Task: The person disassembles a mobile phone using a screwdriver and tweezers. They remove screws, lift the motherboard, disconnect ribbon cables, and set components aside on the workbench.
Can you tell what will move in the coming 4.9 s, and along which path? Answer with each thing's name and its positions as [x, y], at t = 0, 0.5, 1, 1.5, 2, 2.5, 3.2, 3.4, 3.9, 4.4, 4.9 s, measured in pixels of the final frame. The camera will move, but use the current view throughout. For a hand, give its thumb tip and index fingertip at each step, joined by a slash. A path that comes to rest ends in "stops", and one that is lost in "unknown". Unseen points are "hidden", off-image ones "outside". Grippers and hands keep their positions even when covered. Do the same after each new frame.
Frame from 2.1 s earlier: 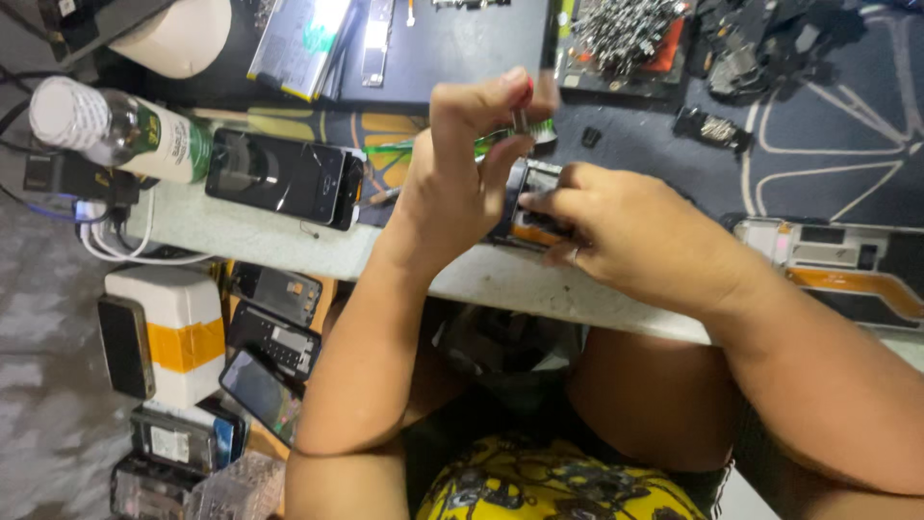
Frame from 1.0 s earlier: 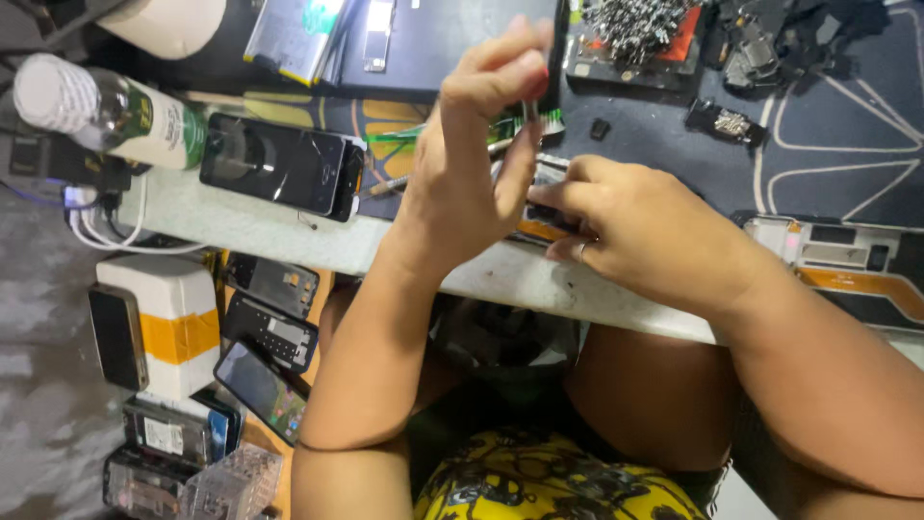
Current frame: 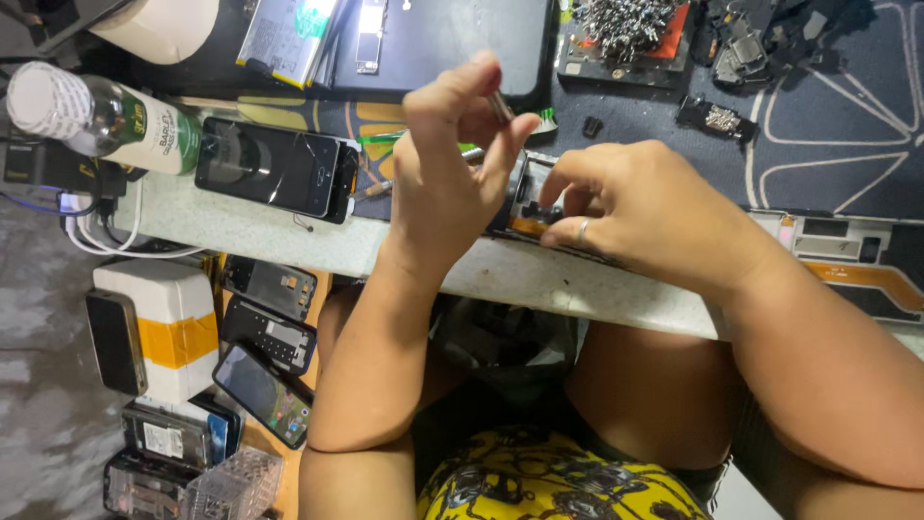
red-capped precision screwdriver: [504, 111] [481, 114] [495, 119] [498, 121] [497, 121] [522, 122] [474, 110] [495, 120] [497, 136] [409, 215] [430, 203]
left hand: [533, 120]/[477, 68] [510, 120]/[433, 71] [516, 118]/[445, 68] [515, 119]/[449, 69] [518, 120]/[453, 71] [545, 131]/[503, 59] [496, 117]/[409, 63] [518, 135]/[434, 76] [522, 152]/[444, 92] [407, 224]/[379, 211] [421, 224]/[427, 212]
right hand: [552, 240]/[554, 208] [551, 202]/[559, 166] [551, 211]/[545, 151] [550, 215]/[544, 152] [547, 216]/[541, 153] [566, 210]/[542, 166] [548, 204]/[542, 152] [553, 180]/[556, 170] [553, 167]/[567, 179] [542, 269]/[535, 173] [548, 260]/[533, 170]

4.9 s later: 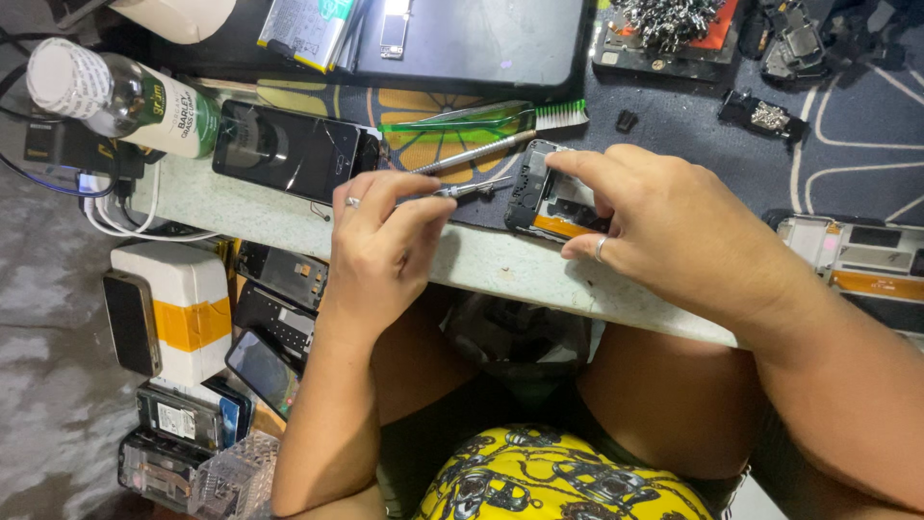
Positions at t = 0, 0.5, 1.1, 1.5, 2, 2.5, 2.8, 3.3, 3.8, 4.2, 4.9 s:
silver metal craft knife: [469, 156] [473, 150] [428, 130] [398, 229] [435, 296] [484, 314] [490, 319] [522, 322] [513, 312] [464, 315] [486, 319]
left hand: [438, 215]/[444, 203] [448, 160]/[455, 151] [396, 180]/[426, 142] [418, 227]/[408, 209] [467, 243]/[462, 235] [520, 263]/[507, 260] [523, 262]/[514, 262] [537, 275]/[528, 283] [529, 273]/[525, 281] [514, 267]/[493, 265] [526, 267]/[508, 267]
right hand: [569, 256]/[558, 160] [570, 256]/[556, 164] [567, 253]/[554, 162] [565, 251]/[551, 161] [565, 252]/[554, 162] [560, 244]/[551, 160] [561, 246]/[552, 163] [552, 239]/[559, 167] [544, 240]/[553, 147] [548, 240]/[557, 145] [542, 231]/[551, 150]

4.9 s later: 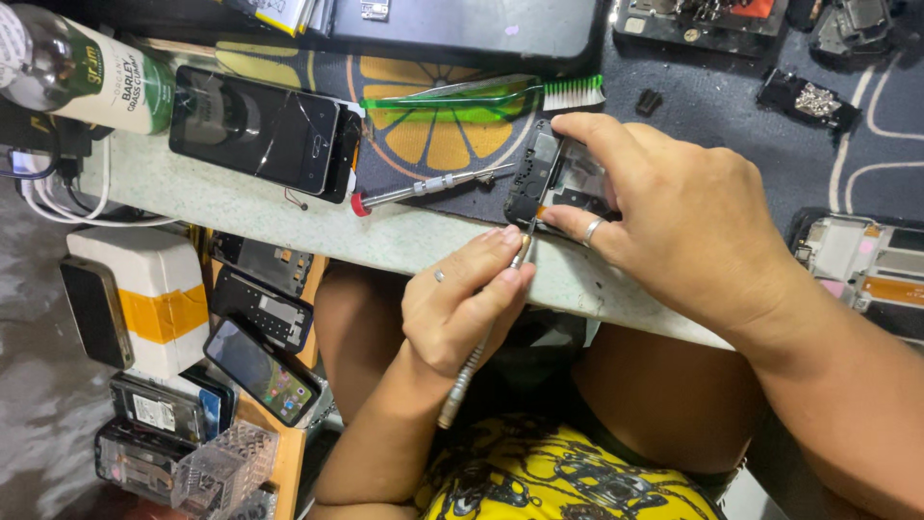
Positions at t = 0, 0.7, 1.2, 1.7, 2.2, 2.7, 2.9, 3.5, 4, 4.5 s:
silver metal craft knife: [488, 325] [525, 326] [533, 323] [524, 323] [457, 319] [421, 282] [417, 266] [442, 203] [467, 319] [479, 318]
left hand: [532, 262]/[513, 266] [546, 267]/[533, 280] [546, 268]/[533, 292] [538, 269]/[527, 293] [510, 252]/[480, 260] [494, 251]/[472, 240] [490, 243]/[469, 232] [508, 223]/[478, 213] [501, 252]/[488, 259] [508, 260]/[486, 280]

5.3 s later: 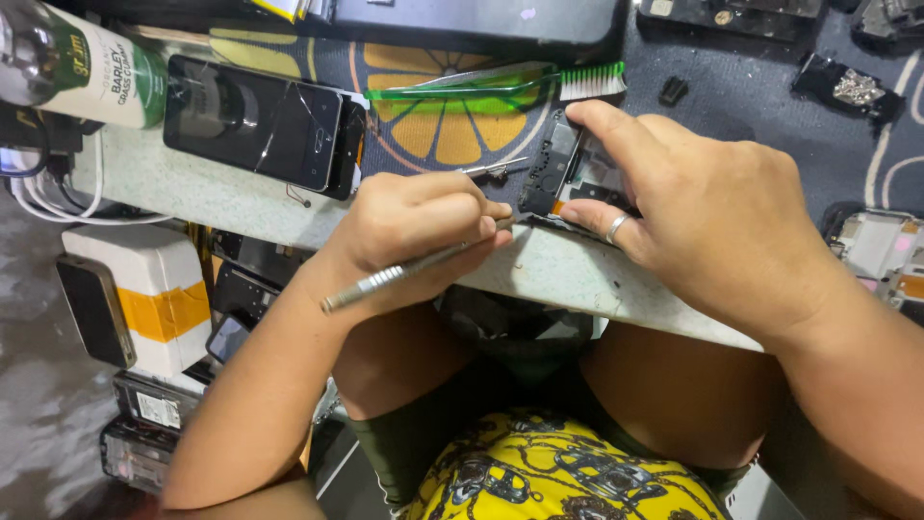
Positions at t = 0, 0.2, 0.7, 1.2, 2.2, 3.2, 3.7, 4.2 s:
red-capped precision screwdriver: [469, 170] [469, 170] [469, 170] [469, 170] [438, 155] [435, 140] stops
silver metal craft knife: [426, 261] [464, 312] [450, 287] [510, 301] [434, 259] [411, 241] [416, 249] [410, 257]
opened phone chassis with orange ribbon cable: [598, 181] [595, 180] [595, 179] [608, 190] [617, 197] [622, 223] [635, 225] [635, 225]
black plastic phone speaker cover: [547, 165] [545, 164] [545, 167] [544, 157] [535, 148] [547, 150] [559, 151] [559, 151]
left hand: [496, 237]/[468, 235] [503, 258]/[463, 284] [511, 235]/[488, 239] [525, 251]/[538, 228] [447, 201]/[456, 178] [443, 171]/[438, 174] [449, 176]/[443, 186] [449, 177]/[442, 188]
right hand: [566, 218]/[584, 110] [569, 216]/[583, 110] [568, 215]/[581, 113] [595, 233]/[564, 145] [638, 175]/[656, 143] [655, 191]/[647, 163] [627, 158]/[623, 127] [571, 174]/[624, 140]

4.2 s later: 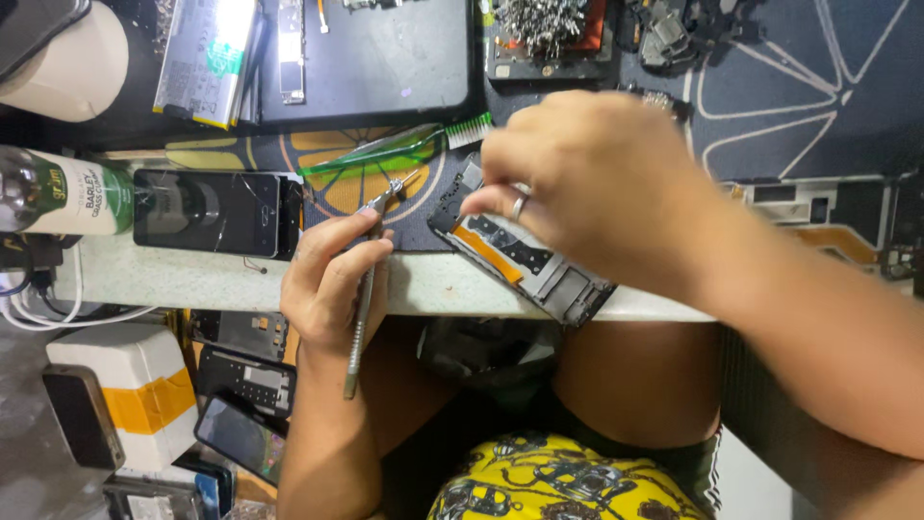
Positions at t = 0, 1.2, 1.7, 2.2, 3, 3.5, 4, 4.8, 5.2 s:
red-capped precision screwdriver: [375, 207] [358, 218] stops
silver metal craft knife: [364, 300] [379, 318] [384, 321] [402, 273] [402, 239] [488, 298] [484, 301] [449, 325] [429, 339]
opened phone chassis with orange ribbon cable: [521, 243] [524, 253] [519, 251] [527, 248] [531, 252] [538, 251] [536, 260] [540, 273] [535, 271]
black plastic phone speaker cover: [455, 198] [455, 202] [451, 202] [463, 191] [467, 184] [471, 180] [471, 187] [464, 201] [454, 207]
left hand: [389, 231]/[380, 239] [417, 261]/[397, 260] [433, 263]/[413, 257] [453, 222]/[438, 223] [463, 202]/[437, 211] [490, 245]/[485, 232] [491, 249]/[488, 233] [468, 250]/[457, 259] [445, 270]/[436, 277]
right hand: [473, 212]/[507, 180] [493, 231]/[459, 175] [483, 231]/[462, 162] [504, 206]/[479, 151] [504, 206]/[483, 157] [508, 201]/[484, 153] [492, 194]/[473, 163] [496, 176]/[466, 162] [498, 178]/[467, 167]

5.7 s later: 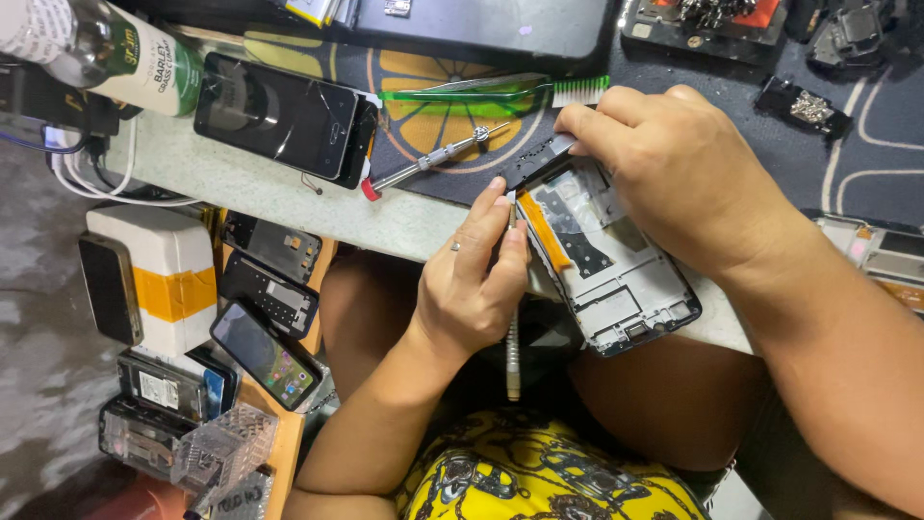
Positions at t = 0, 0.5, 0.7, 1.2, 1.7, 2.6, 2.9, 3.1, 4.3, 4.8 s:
silver metal craft knife: [513, 296] [509, 297] [506, 300] [510, 288] [506, 293] [555, 313] [534, 301] [519, 191] [431, 252] [484, 221]
opened phone chassis with orange ribbon cable: [599, 253] [577, 249] [575, 248] [575, 252] [584, 247] [611, 235] [619, 221] [619, 221] [619, 221] [616, 147]
black plastic phone speaker cover: [539, 160] [539, 161] [538, 161] [539, 154] [582, 104] [586, 96] [577, 106] [580, 114] hidden hidden
left hand: [520, 235]/[516, 231] [518, 228]/[512, 232] [520, 230]/[508, 233] [518, 227]/[513, 223] [522, 225]/[513, 220] [542, 266]/[553, 237] [549, 229]/[552, 206] [556, 155]/[522, 73] [434, 141]/[424, 128] [490, 131]/[473, 106]
right hand: [583, 150]/[565, 123] [572, 174]/[568, 131] [577, 166]/[572, 127] [576, 150]/[587, 137] [631, 103]/[619, 136] [633, 99]/[620, 119] [632, 110]/[621, 128] [630, 116]/[617, 131] [651, 174]/[658, 150] [664, 103]/[673, 82]

